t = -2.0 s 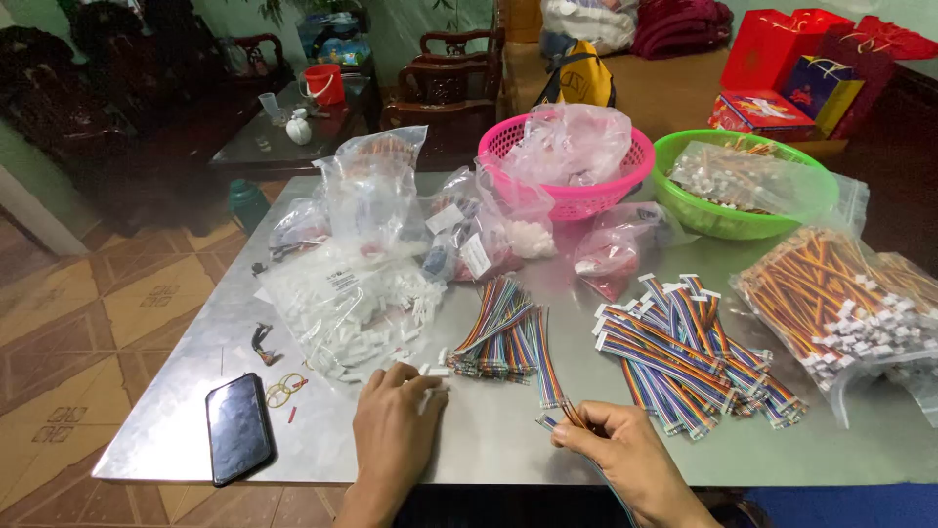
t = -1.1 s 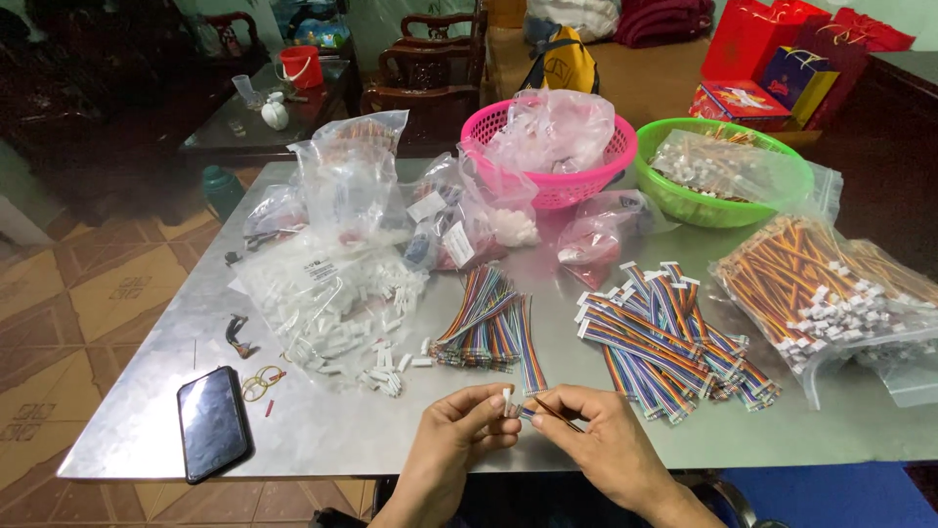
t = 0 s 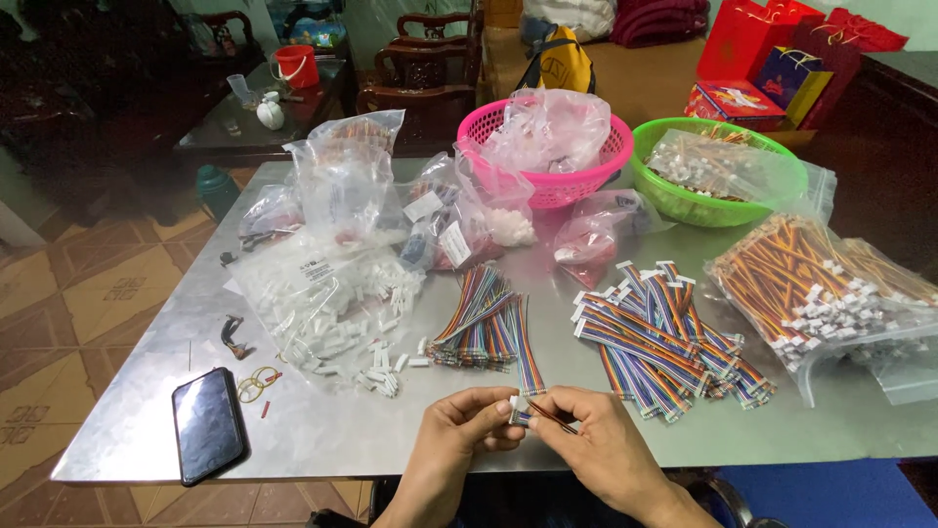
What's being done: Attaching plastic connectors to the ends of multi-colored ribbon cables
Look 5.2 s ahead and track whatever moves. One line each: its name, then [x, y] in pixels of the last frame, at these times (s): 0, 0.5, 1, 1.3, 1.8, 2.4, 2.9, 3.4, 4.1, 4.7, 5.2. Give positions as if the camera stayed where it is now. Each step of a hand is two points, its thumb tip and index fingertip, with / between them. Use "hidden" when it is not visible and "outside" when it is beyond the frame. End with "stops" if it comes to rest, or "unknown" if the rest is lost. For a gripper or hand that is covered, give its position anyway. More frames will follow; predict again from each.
multi-colored ribbon cable: [548, 417] [547, 411] [543, 414] [553, 422] [539, 420] [530, 417] [530, 415] [524, 417] [552, 406] [562, 422] [568, 468]
small white plastic connector: [514, 408] [523, 411] [518, 411] [517, 409] [517, 413] [517, 408] [523, 403] [520, 405] [528, 313] [554, 333] [524, 401]
left hand: [513, 405]/[520, 396] [518, 421]/[523, 400] [517, 418]/[522, 399] [518, 416]/[521, 398] [514, 422]/[526, 402] [514, 405]/[518, 420] [519, 403]/[514, 425] [516, 401]/[511, 422] [565, 459]/[558, 469] [574, 488]/[556, 492] [545, 425]/[525, 395]
right hand: [529, 417]/[545, 439] [542, 427]/[548, 442] [532, 416]/[539, 437] [527, 430]/[532, 441] [529, 423]/[530, 442] [522, 421]/[519, 438] [525, 416]/[528, 430] [520, 426]/[523, 436] [557, 401]/[544, 406] [567, 395]/[570, 400] [541, 418]/[555, 434]

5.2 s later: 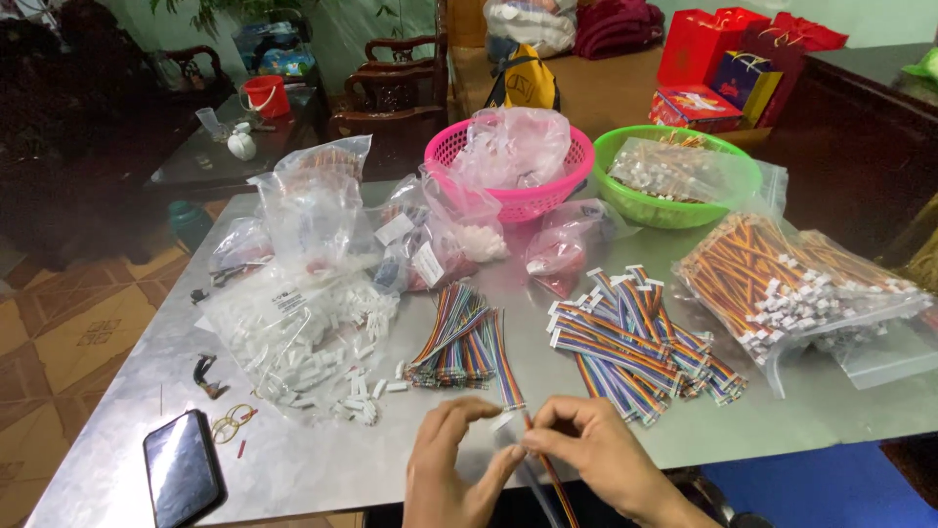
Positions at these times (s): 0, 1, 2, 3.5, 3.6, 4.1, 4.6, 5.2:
multi-colored ribbon cable: [548, 484] [553, 482] [556, 484] [531, 452] [529, 451] [574, 393] [598, 357] hidden
multi-colored ribbon cable: [501, 361] [501, 361] [501, 361] [501, 361] [501, 361] [501, 361] [509, 349] [483, 384]
small white plastic connector: [501, 419] [498, 430] [505, 432] [506, 431] [507, 429] [534, 376] [553, 340] hidden
left hand: [520, 443]/[499, 414] [498, 432]/[503, 429] [504, 434]/[509, 423] [507, 433]/[505, 422] [508, 434]/[508, 423] [528, 444]/[520, 391] [493, 401]/[500, 394] [497, 419]/[481, 389]
right hand: [519, 435]/[533, 450] [519, 430]/[521, 443] [520, 429]/[528, 447] [516, 431]/[521, 448] [518, 431]/[525, 452] [565, 407]/[548, 396] [599, 386]/[596, 353] [571, 379]/[574, 373]

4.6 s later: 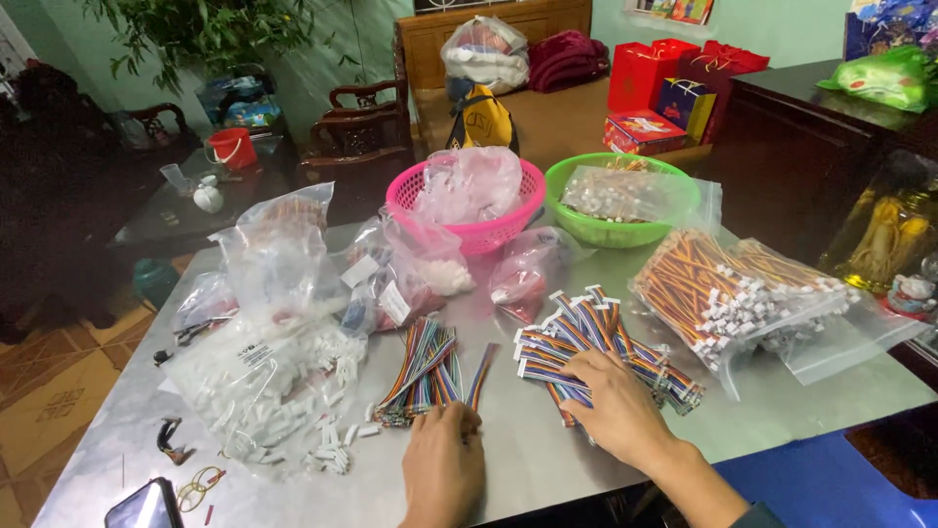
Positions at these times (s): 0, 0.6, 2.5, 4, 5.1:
multi-colored ribbon cable: [479, 381] [456, 420] [525, 481] [518, 466] [490, 458]
left hand: [468, 435]/[474, 428] [471, 454]/[455, 425] outside/[511, 482] [371, 438]/[366, 448] [451, 448]/[458, 438]
right hand: [569, 409]/[563, 377] [537, 405]/[541, 399] [502, 439]/[501, 444] [484, 451]/[484, 464] [470, 463]/[491, 481]

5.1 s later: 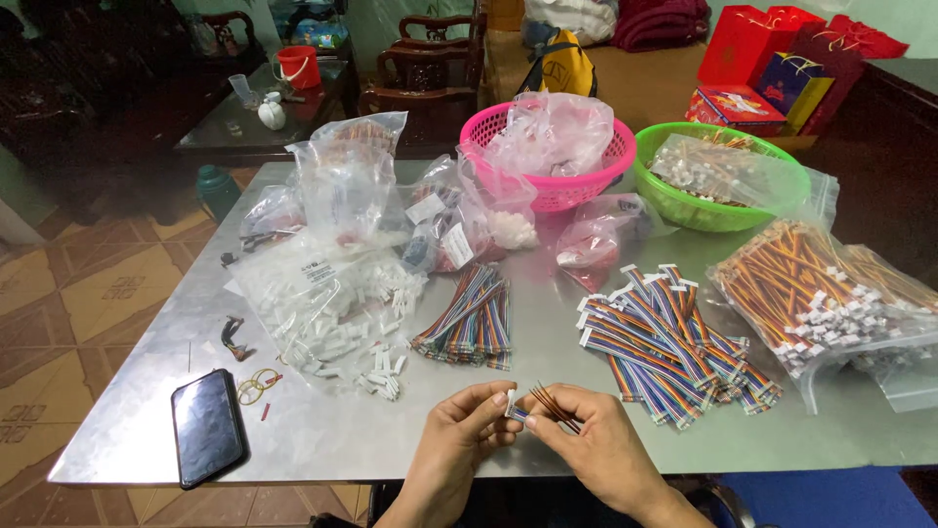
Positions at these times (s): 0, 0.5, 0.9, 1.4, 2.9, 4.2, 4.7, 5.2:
multi-colored ribbon cable: [551, 415] [552, 415] [554, 410] [556, 410] [538, 408] [540, 414] [529, 416] [537, 427]
left hand: [508, 397]/[513, 389] [512, 400]/[517, 393] [514, 411]/[518, 394] [518, 415]/[520, 396] [516, 412]/[520, 396] [518, 412]/[515, 396] [520, 405]/[519, 428] [518, 403]/[514, 430]
right hand: [527, 415]/[547, 437] [530, 417]/[545, 438] [538, 415]/[548, 436] [536, 416]/[547, 436] [527, 413]/[535, 427] [526, 419]/[532, 438] [523, 424]/[525, 442] [525, 417]/[526, 431]

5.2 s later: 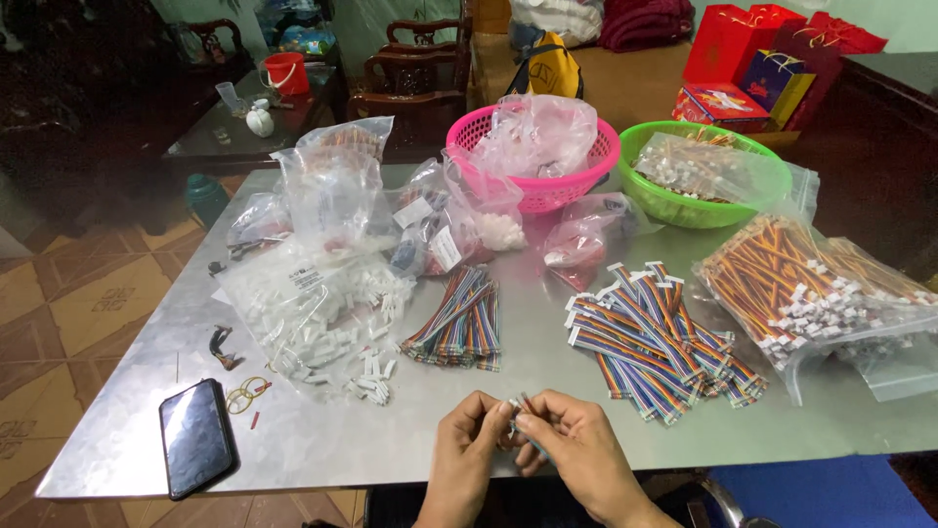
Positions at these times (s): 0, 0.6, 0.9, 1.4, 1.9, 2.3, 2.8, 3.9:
multi-colored ribbon cable: [528, 425] [548, 452] [578, 422] [537, 393] [567, 435] [540, 479] [575, 473] [561, 475]
small white plastic connector: [514, 405] [522, 381] [581, 344] [522, 304] [552, 360] [509, 433] [529, 413] [515, 418]
left hand: [508, 403]/[505, 430] [508, 408]/[517, 401] [581, 485]/[572, 489] [551, 451]/[542, 466] [581, 486]/[524, 490] [516, 418]/[509, 425] [515, 413]/[514, 390] [511, 412]/[518, 408]
right hand: [515, 416]/[516, 430] [522, 402]/[521, 412] [572, 378]/[563, 384] [537, 421]/[542, 432] [565, 386]/[567, 397] [514, 437]/[534, 451] [529, 414]/[534, 428] [533, 416]/[533, 430]

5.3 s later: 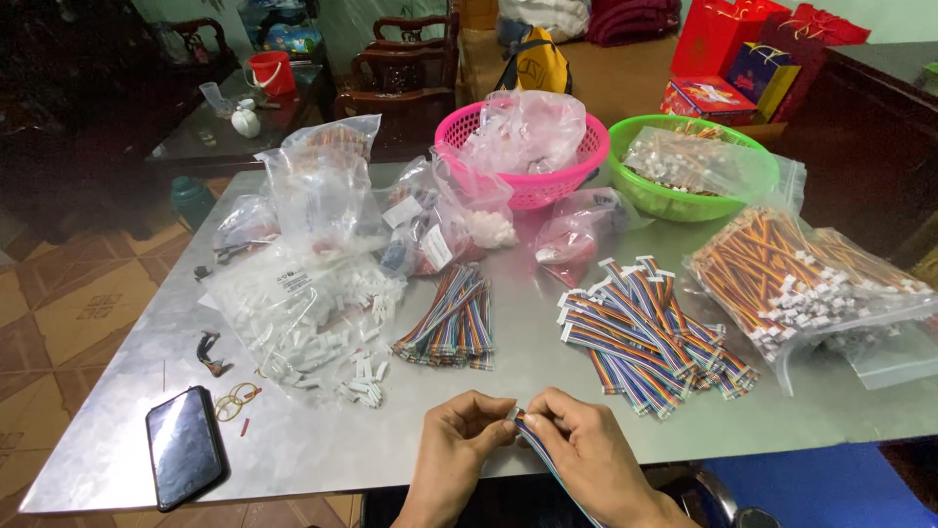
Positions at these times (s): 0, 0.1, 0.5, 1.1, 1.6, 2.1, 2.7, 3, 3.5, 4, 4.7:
multi-colored ribbon cable: [548, 461] [546, 458] [571, 359] [617, 352] hidden hidden hidden hidden hidden hidden hidden
multi-colored ribbon cable: hidden hidden hidden [439, 313] [537, 383] [506, 379] [526, 385] [531, 380] [530, 389] [568, 428] [532, 478]
small white plastic connector: [516, 415] [516, 415] [528, 332] [568, 332] hidden hidden hidden hidden hidden hidden hidden
left hand: [517, 425]/[514, 410] [518, 426]/[516, 411] [464, 392]/[465, 358] [434, 350]/[420, 325] [515, 442]/[495, 418] [503, 431]/[498, 446] [512, 429]/[508, 445] [512, 436]/[509, 447] [517, 444]/[508, 455] [551, 481]/[539, 488] [507, 428]/[498, 433]
right hand: [524, 415]/[529, 434] [525, 416]/[531, 435] [573, 384]/[558, 362] [565, 396]/[570, 380] [515, 403]/[513, 407] [504, 422]/[510, 436] [506, 424]/[500, 418] [505, 425]/[505, 426] [506, 423]/[512, 428] [555, 379]/[562, 381] [502, 443]/[518, 458]

